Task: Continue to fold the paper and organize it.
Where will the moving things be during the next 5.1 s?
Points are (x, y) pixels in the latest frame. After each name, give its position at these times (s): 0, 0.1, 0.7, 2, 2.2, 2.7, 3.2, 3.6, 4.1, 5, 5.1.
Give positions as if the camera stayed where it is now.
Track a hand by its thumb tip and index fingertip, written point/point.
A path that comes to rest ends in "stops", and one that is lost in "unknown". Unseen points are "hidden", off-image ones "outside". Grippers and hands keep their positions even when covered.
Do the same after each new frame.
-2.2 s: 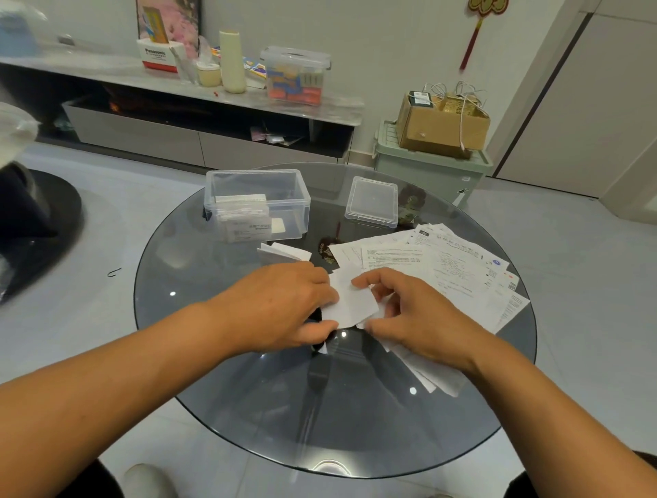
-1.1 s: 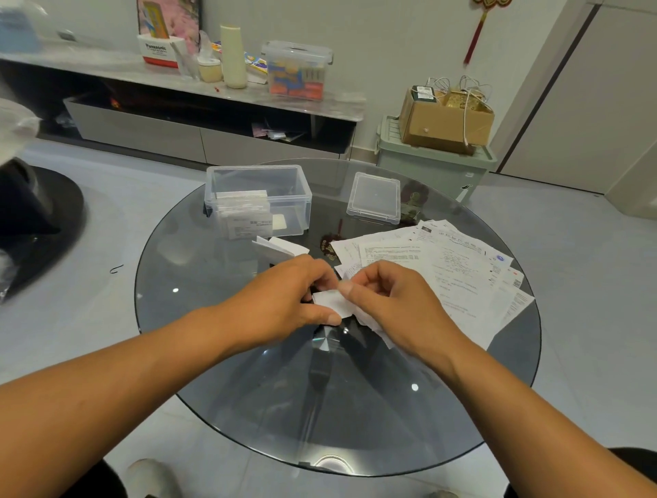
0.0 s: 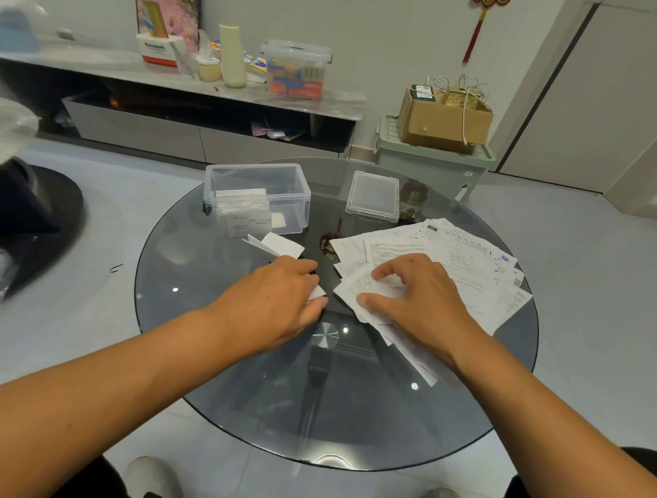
small white paper slip: (316, 293) (310, 289) (271, 265) stops
printed receipt with bold heading: hidden hidden (398, 297) (375, 287) (373, 292) (373, 285) (373, 289) (381, 278) (370, 277) (365, 268) (358, 272)
left hand: (322, 292)/(301, 302) (306, 284)/(296, 297) (331, 297)/(347, 276) (356, 309)/(351, 246) (359, 314)/(363, 265) (372, 319)/(365, 281) (374, 323)/(367, 283) (363, 278)/(339, 289) (359, 281)/(368, 265) (355, 265)/(357, 252) (350, 267)/(347, 251)
right hand: (361, 296)/(372, 276) (362, 296)/(375, 268) (391, 320)/(378, 278) (382, 312)/(390, 287) (378, 319)/(403, 271) (390, 321)/(391, 266) (391, 308)/(365, 261) (390, 281)/(411, 298) (385, 267)/(404, 270) (361, 276)/(367, 246) (361, 276)/(368, 273)

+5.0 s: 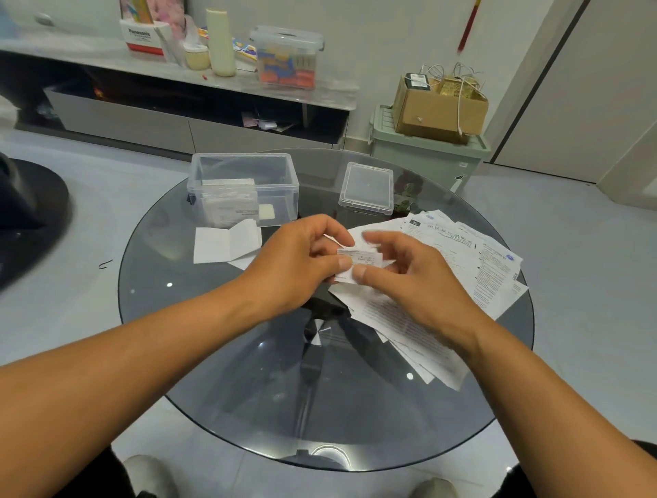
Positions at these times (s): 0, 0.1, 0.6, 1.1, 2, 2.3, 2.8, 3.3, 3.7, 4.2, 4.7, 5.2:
printed receipt with bold heading: (358, 263) (351, 267) (250, 272) stops
invoice with QR code and blue stamp: hidden hidden hidden (397, 312) (403, 306) (400, 274) (390, 280) (402, 293) (385, 294) (362, 284) (360, 291) (354, 279)
left hand: (348, 260)/(349, 247) (342, 262)/(339, 245) (237, 272)/(241, 261) (333, 287)/(344, 270) (348, 308)/(356, 296) (363, 304)/(361, 254) (369, 316)/(368, 276) (368, 295)/(355, 304) (353, 298)/(365, 258) (361, 305)/(356, 255) (348, 303)/(353, 258) (344, 265)/(357, 268)
right hand: (354, 271)/(360, 240) (354, 271)/(361, 268) (347, 304)/(355, 275) (374, 314)/(381, 291) (420, 386)/(386, 302) (402, 295)/(400, 291) (409, 281)/(437, 245) (414, 341)/(396, 290) (393, 293)/(425, 292) (389, 261)/(368, 286) (361, 295)/(376, 251) (361, 264)/(356, 272)

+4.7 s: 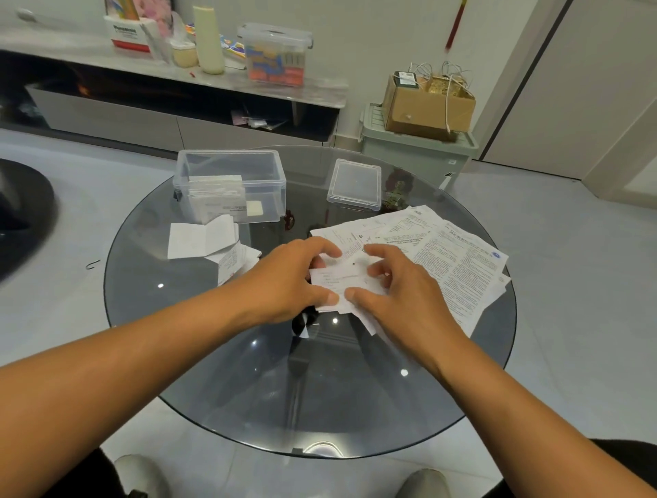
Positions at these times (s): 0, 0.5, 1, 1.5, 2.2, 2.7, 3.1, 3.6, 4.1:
invoice with QR code and blue stamp: (344, 282) (336, 270) (325, 259) (276, 260) (275, 248) stops
white sheet with dense text: hidden hidden hidden hidden (397, 305) (397, 305) (386, 306) (390, 340) (391, 310)
left hand: (336, 297)/(340, 253) (331, 260)/(344, 262) (315, 243)/(317, 250) (281, 245)/(287, 224) (371, 310)/(373, 263) (359, 300)/(375, 260) (364, 307)/(379, 275) (343, 324)/(359, 321) (358, 307)/(380, 301)
right hand: (348, 289)/(363, 245) (346, 257)/(342, 266) (350, 262)/(345, 248) (344, 317)/(362, 260) (383, 329)/(394, 284) (386, 336)/(391, 295) (390, 311)/(404, 317) (385, 392)/(362, 325) (408, 323)/(395, 297)

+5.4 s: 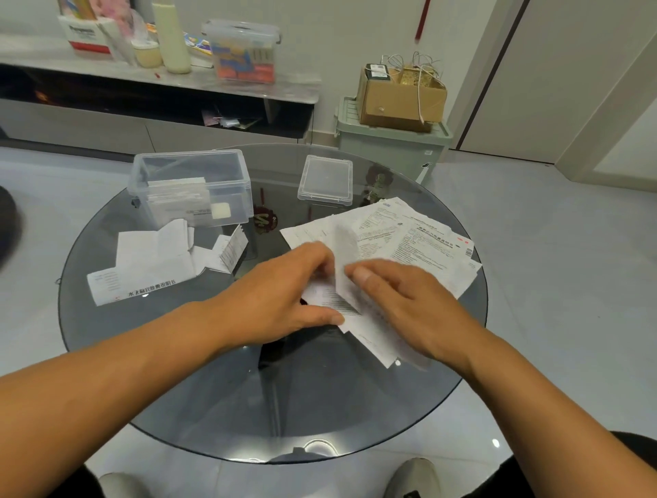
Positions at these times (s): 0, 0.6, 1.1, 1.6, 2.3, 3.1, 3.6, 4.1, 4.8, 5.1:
white sheet with dense text: (339, 277) (349, 289) (333, 274) (340, 289) (329, 280) (311, 273) (233, 281) (208, 275) stops
thin white creased receipt: hidden hidden hidden hidden hidden hidden hidden hidden (381, 288) (320, 305)
left hand: (345, 319)/(335, 277) (332, 289)/(319, 299) (336, 294)/(330, 231) (332, 293)/(325, 284) (331, 291)/(323, 279) (320, 288)/(317, 273) (234, 270)/(224, 279) (306, 291)/(316, 280) (328, 278)/(322, 232) (337, 342)/(351, 269)
right hand: (358, 270)/(345, 276) (353, 291)/(348, 279) (339, 289)/(358, 267) (348, 308)/(341, 282) (330, 292)/(346, 288) (321, 276)/(333, 276) (346, 269)/(347, 256) (351, 313)/(367, 254) (397, 277)/(393, 280) (335, 326)/(337, 331)

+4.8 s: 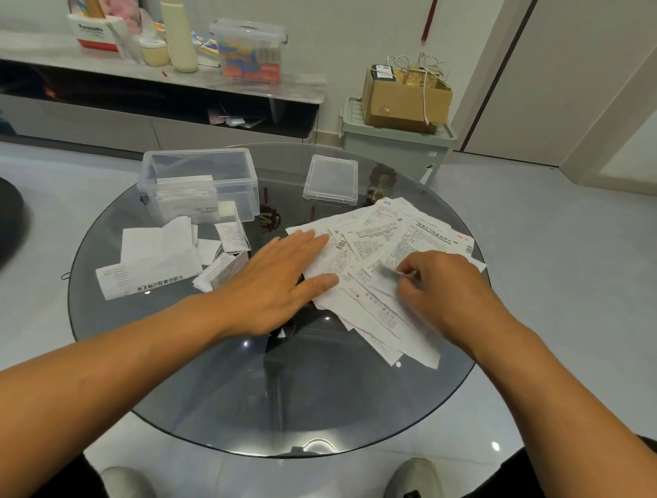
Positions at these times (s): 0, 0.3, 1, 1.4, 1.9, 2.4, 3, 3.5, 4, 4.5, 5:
thin white creased receipt: (385, 287) (323, 303) (356, 269) (351, 272) (346, 270) (350, 278) (350, 251) (346, 256) (262, 264) (242, 260) (242, 260)
left hand: (333, 276)/(327, 231) (342, 340)/(356, 268) (345, 293)/(339, 235) (342, 302)/(339, 266) (334, 271)/(325, 282) (340, 294)/(338, 275) (331, 265)/(337, 264) (348, 276)/(334, 213) (253, 253)/(271, 244) (297, 291)/(328, 270) (322, 305)/(345, 294)
right hand: (401, 276)/(397, 279) (340, 324)/(342, 329) (366, 279)/(371, 269) (368, 283)/(376, 254) (360, 270)/(368, 286) (353, 295)/(359, 267) (350, 251)/(347, 254) (339, 268)/(358, 241) (353, 256)/(344, 245) (378, 324)/(351, 270) (336, 346)/(337, 313)

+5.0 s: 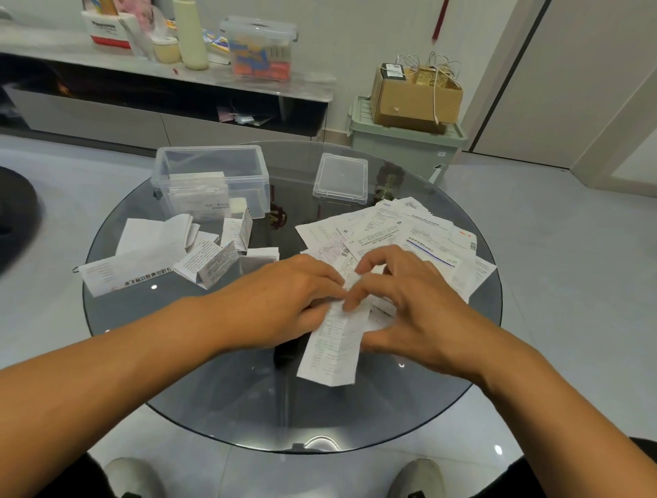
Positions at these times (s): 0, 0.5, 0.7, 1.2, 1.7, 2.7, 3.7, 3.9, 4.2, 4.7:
thin white creased receipt: (260, 258) (260, 258) (260, 258) (260, 258) (260, 258) (258, 264) (285, 267) (285, 267) (282, 271) (292, 269)
long receipt with green logo: (335, 337) (349, 296) (352, 298) (352, 296) (360, 265) (346, 273) (334, 258) (330, 259) (330, 257) (320, 256)
left hand: (332, 303)/(355, 293) (340, 321)/(344, 281) (344, 316)/(349, 258) (350, 304)/(350, 247) (349, 275)/(356, 229) (281, 276)/(259, 237) (280, 236)/(282, 259) (296, 280)/(287, 232) (293, 269)/(289, 253) (296, 272)/(296, 254)
right hand: (346, 344)/(347, 311) (354, 316)/(373, 308) (353, 301)/(379, 277) (360, 285)/(368, 259) (370, 255)/(370, 242) (359, 270)/(361, 278) (334, 248)/(328, 252) (330, 249)/(322, 250) (330, 248)/(321, 250) (311, 252)/(321, 254)

